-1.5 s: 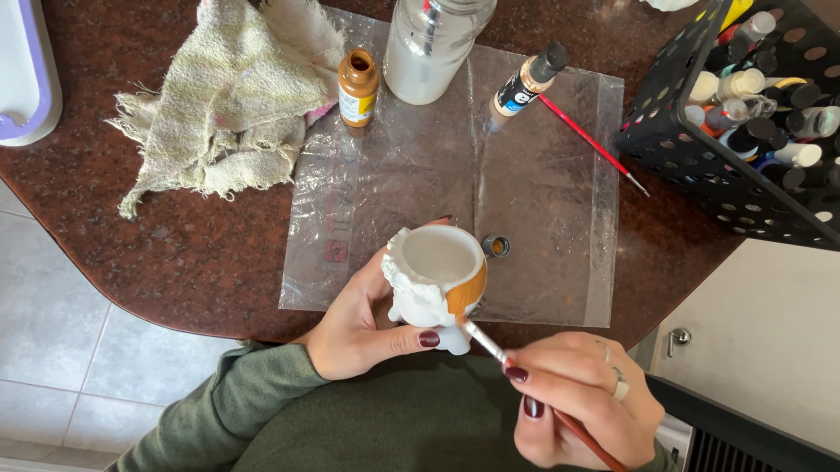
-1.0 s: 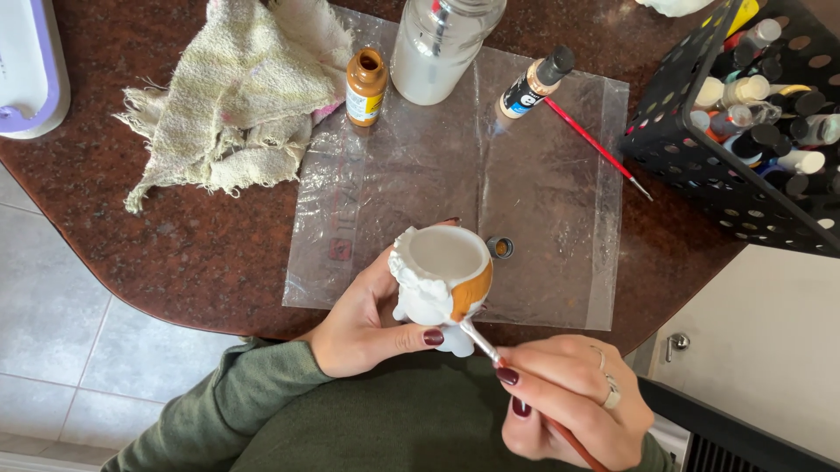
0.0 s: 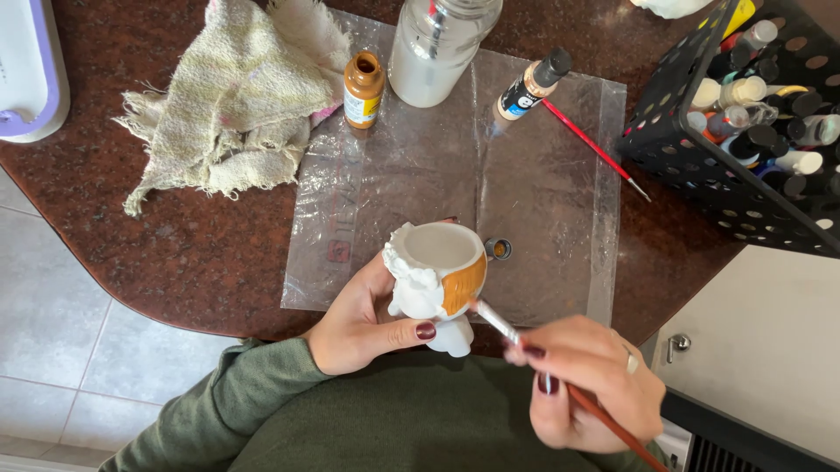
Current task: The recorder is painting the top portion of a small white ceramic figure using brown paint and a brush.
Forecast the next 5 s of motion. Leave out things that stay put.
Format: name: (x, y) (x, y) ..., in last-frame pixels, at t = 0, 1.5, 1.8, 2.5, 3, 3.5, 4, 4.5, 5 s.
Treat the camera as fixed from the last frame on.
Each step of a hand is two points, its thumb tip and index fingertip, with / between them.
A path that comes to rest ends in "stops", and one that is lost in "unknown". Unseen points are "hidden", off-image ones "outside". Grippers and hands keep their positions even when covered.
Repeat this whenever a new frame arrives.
small white ceramic figure: (436, 281) (417, 260) (434, 271) stops
long orange-handled paintbrush: (575, 392) (658, 297) (616, 290) (685, 279) (587, 343) (574, 354) (572, 361) (579, 363) (580, 354)
left hand: (432, 333)/(442, 240) (416, 287)/(417, 218) (436, 342)/(432, 232) (440, 340)/(428, 232) (447, 337)/(414, 221) stops
right hand: (542, 352)/(542, 341) (597, 276)/(598, 266) (558, 266)/(557, 264) (625, 268)/(624, 263) (502, 313)/(545, 303) (491, 321)/(534, 310) (482, 321)/(522, 312) (488, 323)/(531, 315) (487, 319)/(526, 309)

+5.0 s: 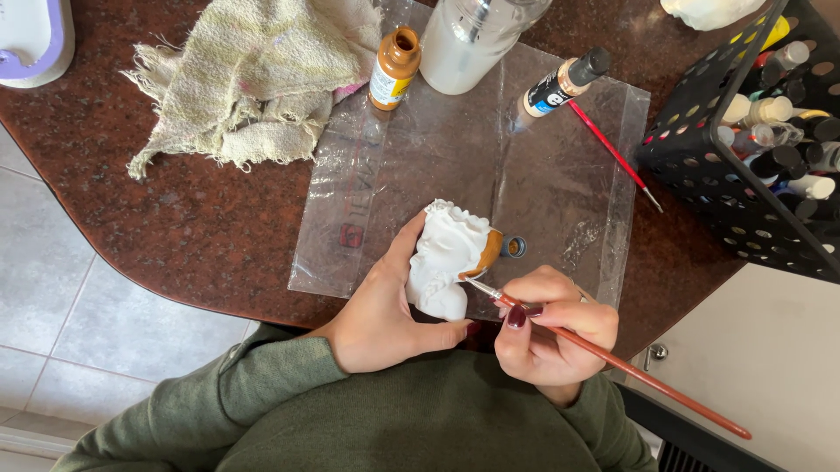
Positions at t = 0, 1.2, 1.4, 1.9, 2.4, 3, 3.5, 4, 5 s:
long orange-handled paintbrush: (604, 354) (612, 351) (617, 346) (627, 334) (638, 333) (645, 344) (643, 333) (646, 326) (630, 327)
right hand: (507, 313)/(551, 306) (514, 313)/(558, 302) (517, 310)/(562, 303) (531, 296)/(571, 295) (543, 293)/(582, 294) (549, 301)/(598, 297) (546, 291)/(590, 290) (549, 284)/(594, 286) (548, 299)/(587, 292)

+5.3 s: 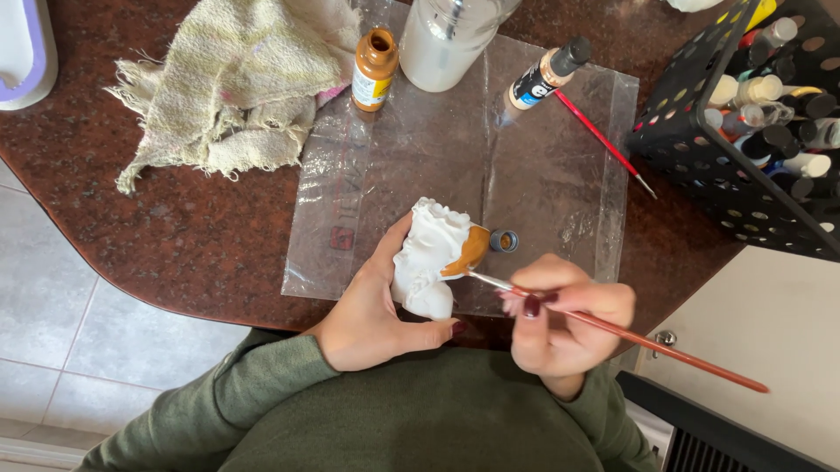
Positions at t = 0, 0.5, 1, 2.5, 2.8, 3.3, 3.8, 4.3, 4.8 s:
long orange-handled paintbrush: (614, 329) (630, 304) (627, 290) (582, 366) (556, 374) (557, 373) (560, 374) (558, 371) (567, 374)
left hand: (449, 331)/(422, 211) (446, 329)/(425, 212) (446, 338)/(430, 216) (445, 333)/(427, 215) (447, 334)/(428, 215) (445, 333)/(425, 216) (445, 332)/(425, 215) (447, 333)/(425, 213) (458, 329)/(403, 201)
right hand: (534, 301)/(574, 290) (544, 283)/(582, 278) (558, 280)/(589, 271) (490, 316)/(537, 314) (476, 324)/(514, 323) (471, 323)/(504, 321) (483, 324)/(524, 320) (474, 323)/(517, 319) (493, 327)/(537, 325)

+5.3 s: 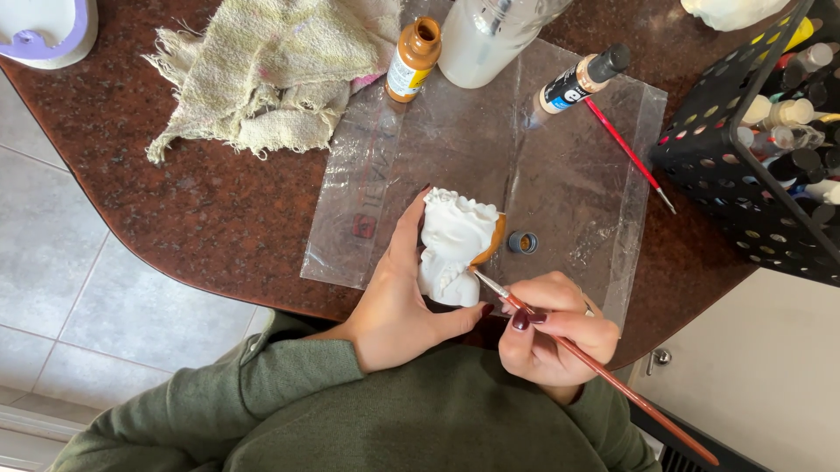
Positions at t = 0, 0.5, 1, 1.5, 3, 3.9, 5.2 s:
long orange-handled paintbrush: (593, 366) (587, 370) (588, 372) (597, 365) (627, 348) (637, 304) (632, 332)
right hand: (512, 313)/(558, 311) (505, 313)/(550, 312) (508, 316)/(555, 315) (512, 309)/(554, 308) (544, 300)/(590, 300) (577, 278)/(605, 275) (557, 292)/(596, 291)

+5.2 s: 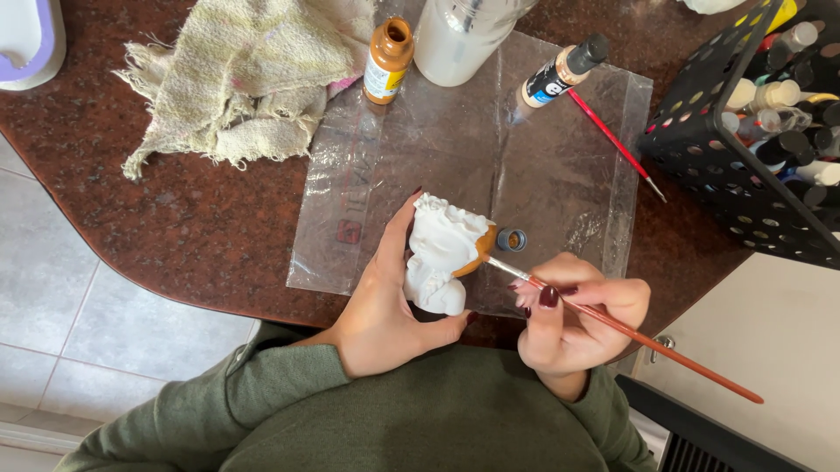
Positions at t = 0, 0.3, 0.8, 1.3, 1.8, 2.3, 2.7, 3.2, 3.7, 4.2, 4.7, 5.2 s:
long orange-handled paintbrush: (619, 326) (617, 333) (613, 341) (589, 355) (586, 361) (586, 360) (586, 364) (601, 359) (593, 366) (590, 352) (586, 356) (582, 357)
right hand: (543, 289)/(582, 286) (540, 295)/(581, 292) (536, 302)/(579, 298) (526, 299)/(534, 281) (519, 306)/(527, 287) (524, 297)/(530, 284) (522, 299)/(525, 286) (527, 311)/(527, 294) (518, 310)/(556, 303) (516, 290)/(549, 290) (506, 292)/(539, 292) (503, 294)/(533, 294)

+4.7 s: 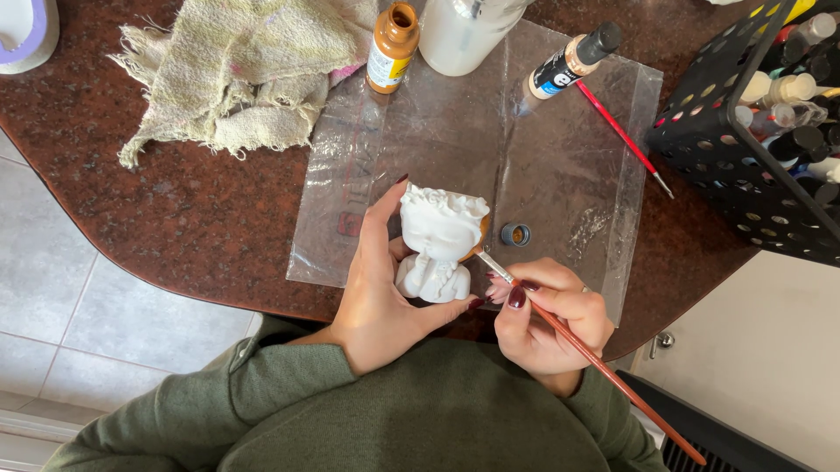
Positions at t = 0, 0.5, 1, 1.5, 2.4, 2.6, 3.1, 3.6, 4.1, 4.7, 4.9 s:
long orange-handled paintbrush: (591, 357) (586, 358) (586, 364) (579, 363) (584, 357) (619, 349) (682, 275) (635, 279) (665, 364) (607, 365) (602, 355)
left hand: (468, 303)/(405, 185) (467, 302)/(404, 185) (466, 302)/(403, 185) (465, 302)/(403, 186) (465, 301)/(403, 187) (466, 302)/(404, 186) (446, 318)/(417, 189) (447, 328)/(428, 203) stops
right hand: (510, 290)/(543, 291) (506, 293)/(537, 293) (506, 299)/(538, 298) (492, 309)/(523, 303) (497, 310)/(526, 302) (540, 311)/(565, 302) (605, 253)/(611, 248) (563, 250)/(568, 248) (586, 308)/(608, 302) (520, 308)/(546, 296) (518, 306)/(542, 295)

